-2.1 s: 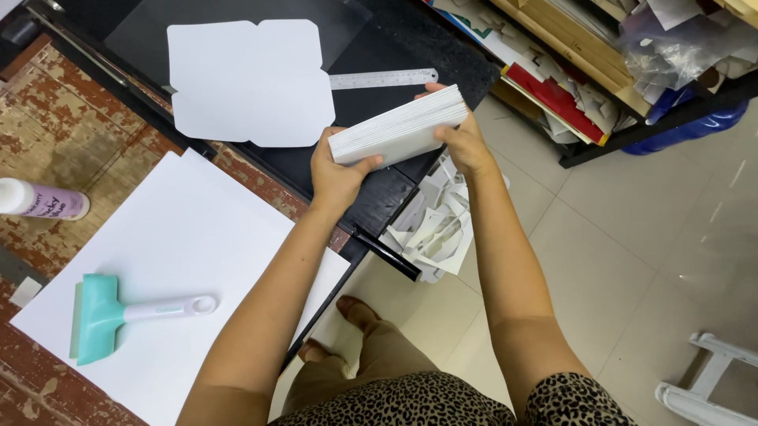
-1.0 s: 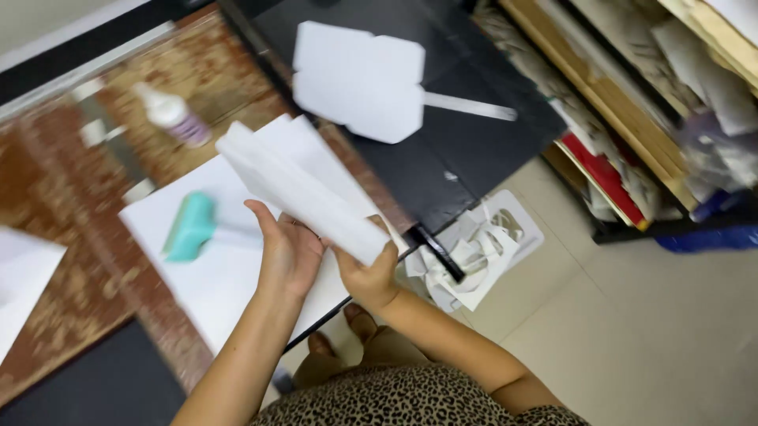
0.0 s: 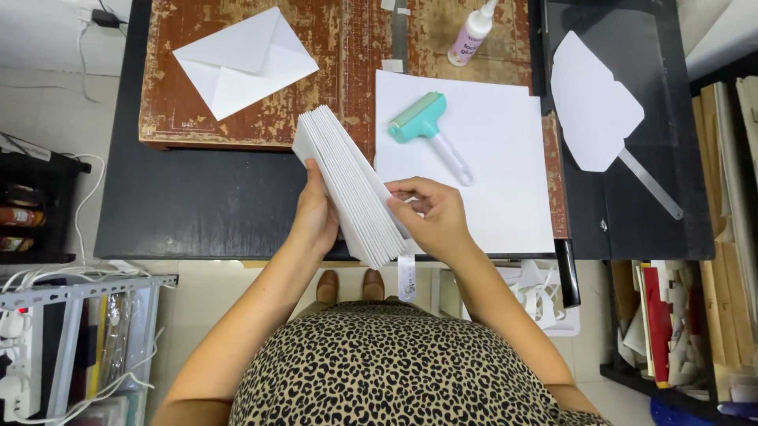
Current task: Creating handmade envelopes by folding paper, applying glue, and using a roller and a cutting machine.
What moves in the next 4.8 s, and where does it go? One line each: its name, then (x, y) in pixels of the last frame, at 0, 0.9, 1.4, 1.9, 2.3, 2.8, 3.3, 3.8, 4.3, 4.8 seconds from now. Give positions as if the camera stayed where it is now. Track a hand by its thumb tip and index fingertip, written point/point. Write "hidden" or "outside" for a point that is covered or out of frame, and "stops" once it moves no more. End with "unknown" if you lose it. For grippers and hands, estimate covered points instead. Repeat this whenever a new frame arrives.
thick stack of white envelopes: (353, 187) (375, 186) (376, 173) (387, 184) (387, 193) (384, 186) (384, 177) stops
left hand: (306, 153)/(337, 164) (336, 148)/(344, 152) (330, 136)/(346, 143) (353, 147)/(390, 157) (349, 152)/(389, 168) (347, 144)/(387, 162) (346, 136)/(385, 154) (345, 131)/(385, 152) (344, 134)/(382, 153) (343, 137)/(381, 153)
right hand: (389, 202)/(389, 186) (417, 188)/(417, 182) (441, 236)/(442, 234) (438, 223)/(447, 200) (436, 212)/(427, 208) (414, 218)/(416, 198) (413, 208)/(413, 191) (414, 207)/(414, 190) (422, 201)/(415, 194) (420, 204)/(415, 195)

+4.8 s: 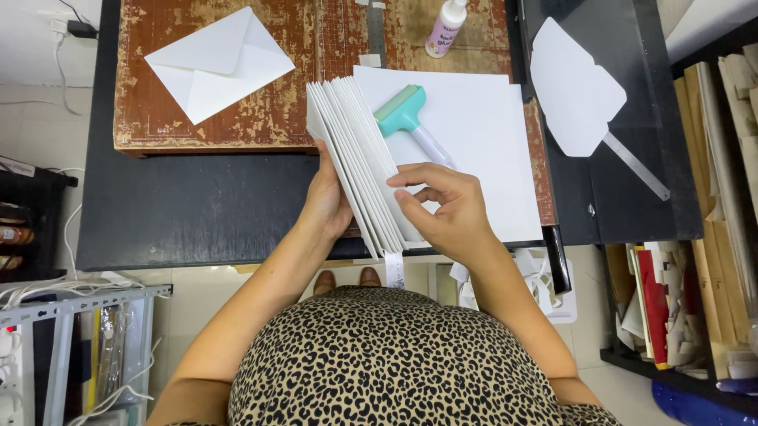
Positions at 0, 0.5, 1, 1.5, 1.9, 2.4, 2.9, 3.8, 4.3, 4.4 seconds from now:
thick stack of white envelopes: (365, 166) (367, 165) (372, 164) (376, 166) (420, 163) (532, 147) (488, 126) (419, 191) (415, 201) (415, 202)
thin stack of white envelopes: hidden hidden hidden hidden (373, 182) (365, 196) (357, 186) (385, 213) (376, 220) (375, 220)
left hand: (316, 130)/(357, 145) (319, 132)/(350, 130) (318, 131)/(355, 132) (323, 136)/(363, 138) (351, 135)/(392, 142) (355, 164)/(391, 163) (359, 164)/(374, 162) (366, 136)/(400, 156) (311, 161)/(342, 174) (310, 166)/(341, 178)
right hand: (397, 193)/(391, 184) (398, 197)/(393, 182) (396, 203)/(393, 194) (410, 196)/(395, 194) (449, 204)/(436, 158) (516, 211)/(512, 167) (479, 191)/(462, 165) (421, 112)/(410, 77) (411, 122)/(403, 99) (412, 123)/(403, 105)

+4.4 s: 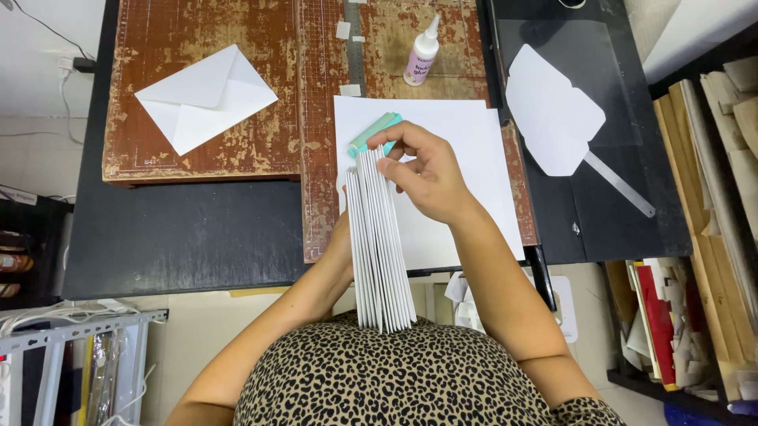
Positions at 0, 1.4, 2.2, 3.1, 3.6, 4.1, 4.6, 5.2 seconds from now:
thick stack of white envelopes: (385, 237) (383, 234) (394, 209) (588, 228) stops
thin stack of white envelopes: (360, 248) (352, 243) (369, 222) (358, 197) (369, 212) (367, 225) (359, 212) (410, 198)
left hand: (294, 198)/(327, 208) (328, 172)/(361, 191) (361, 175)/(363, 180) (326, 164)/(349, 158) (327, 159)/(359, 179) (324, 165)/(368, 183) (354, 233)/(313, 203) (403, 237)/(375, 202)
right hand: (380, 161)/(370, 144) (364, 157)/(368, 141) (417, 233)/(422, 220) (600, 248)/(602, 227) (469, 199)/(469, 177) (363, 211)/(357, 194) (385, 223)/(385, 215) (434, 223)/(439, 206)

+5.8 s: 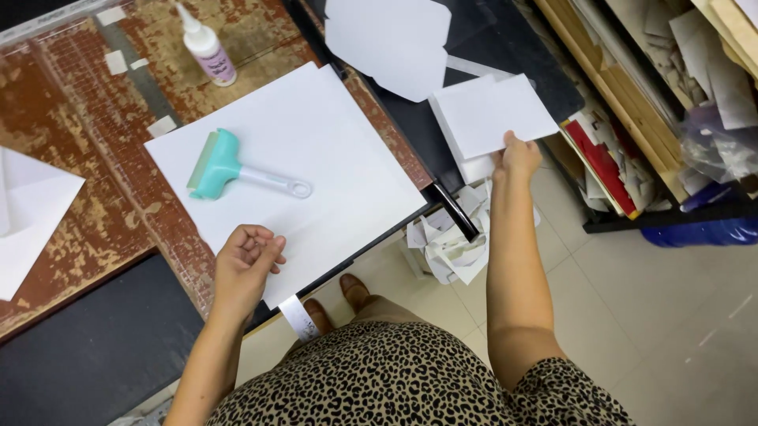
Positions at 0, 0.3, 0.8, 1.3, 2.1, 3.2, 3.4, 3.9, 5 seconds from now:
large white paper sheet: (287, 180) (287, 180) (277, 177) stops
left hand: (281, 241)/(271, 237) (295, 275)/(269, 253) (274, 282)/(243, 248) (216, 274)/(215, 255) (248, 275)/(205, 247) (237, 277)/(239, 277) (233, 279)/(229, 295) (228, 282)/(218, 314) (252, 250)/(244, 277)
right hand: (510, 128)/(521, 130) (517, 138)/(540, 140) (327, 280)/(299, 232) (305, 227)/(269, 248) (296, 224)/(294, 227) (293, 233)/(292, 235) (289, 227)/(293, 231) (368, 101)/(367, 102) (544, 109)/(555, 94)

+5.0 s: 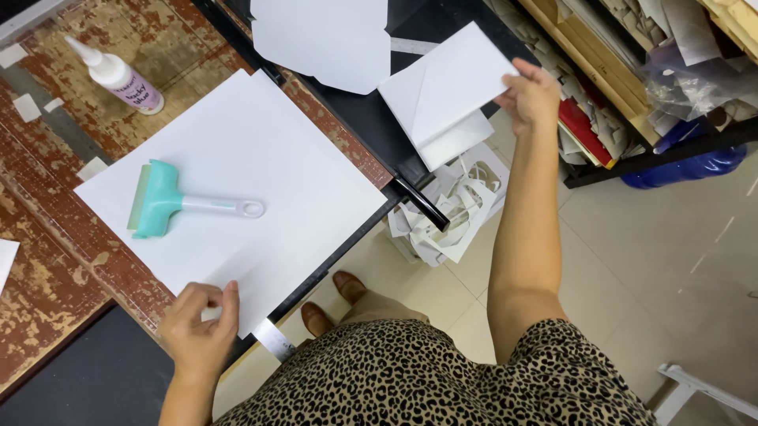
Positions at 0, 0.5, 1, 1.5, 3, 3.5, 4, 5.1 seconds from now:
thin stack of white envelopes: (450, 85) (296, 206) (254, 266) (256, 263) (462, 101) stops
white die-cut envelope blank: (322, 35) (322, 35) (322, 35) (322, 35) (304, 18) outside (208, 167) outside
single folded white envelope: (6, 260) (6, 260) (6, 260) (6, 260) (6, 260) (6, 260) outside outside
left hand: (228, 282)/(224, 310) (265, 177)/(255, 176) (209, 215)/(256, 215) (206, 220)/(245, 221) (153, 305)/(153, 306) outside outside outside
right hand: (505, 83)/(514, 65) (311, 160)/(279, 133) (217, 226)/(203, 187) (212, 230)/(197, 186) (343, 82)/(339, 35) (365, 1)/outside (326, 257)/(339, 249) (19, 350)/outside

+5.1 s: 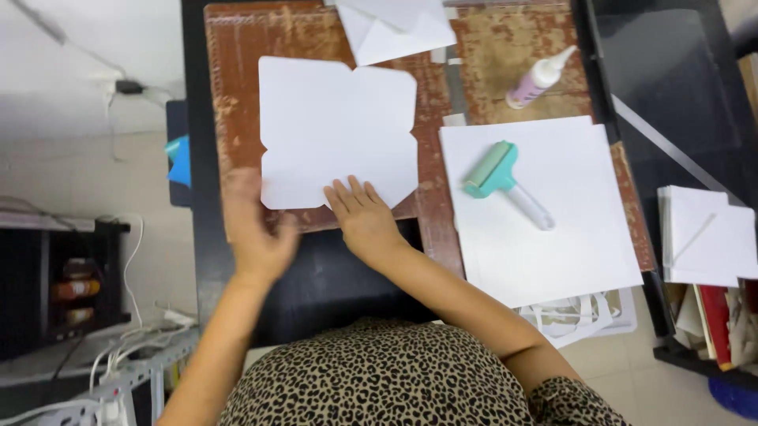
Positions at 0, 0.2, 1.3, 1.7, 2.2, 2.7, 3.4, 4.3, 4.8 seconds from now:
white die-cut envelope blank: (338, 133) (311, 137) (268, 158) (273, 151) (270, 152) (264, 147) (283, 137) (303, 137) (306, 141)
left hand: (281, 213)/(263, 179) (323, 235)/(316, 196) (323, 225)/(321, 217) (291, 215)/(291, 212) (267, 189)/(268, 183) (304, 180)/(297, 163) (322, 183)/(323, 155) (302, 163)/(291, 140) (307, 168)/(301, 147)
right hand: (345, 216)/(328, 191) (326, 220)/(313, 200) (344, 221)/(327, 201) (335, 192)/(336, 191) (326, 189)/(320, 165) (316, 177)/(311, 160) (325, 170)/(323, 164) (357, 149)/(356, 132) (357, 150)/(356, 142)

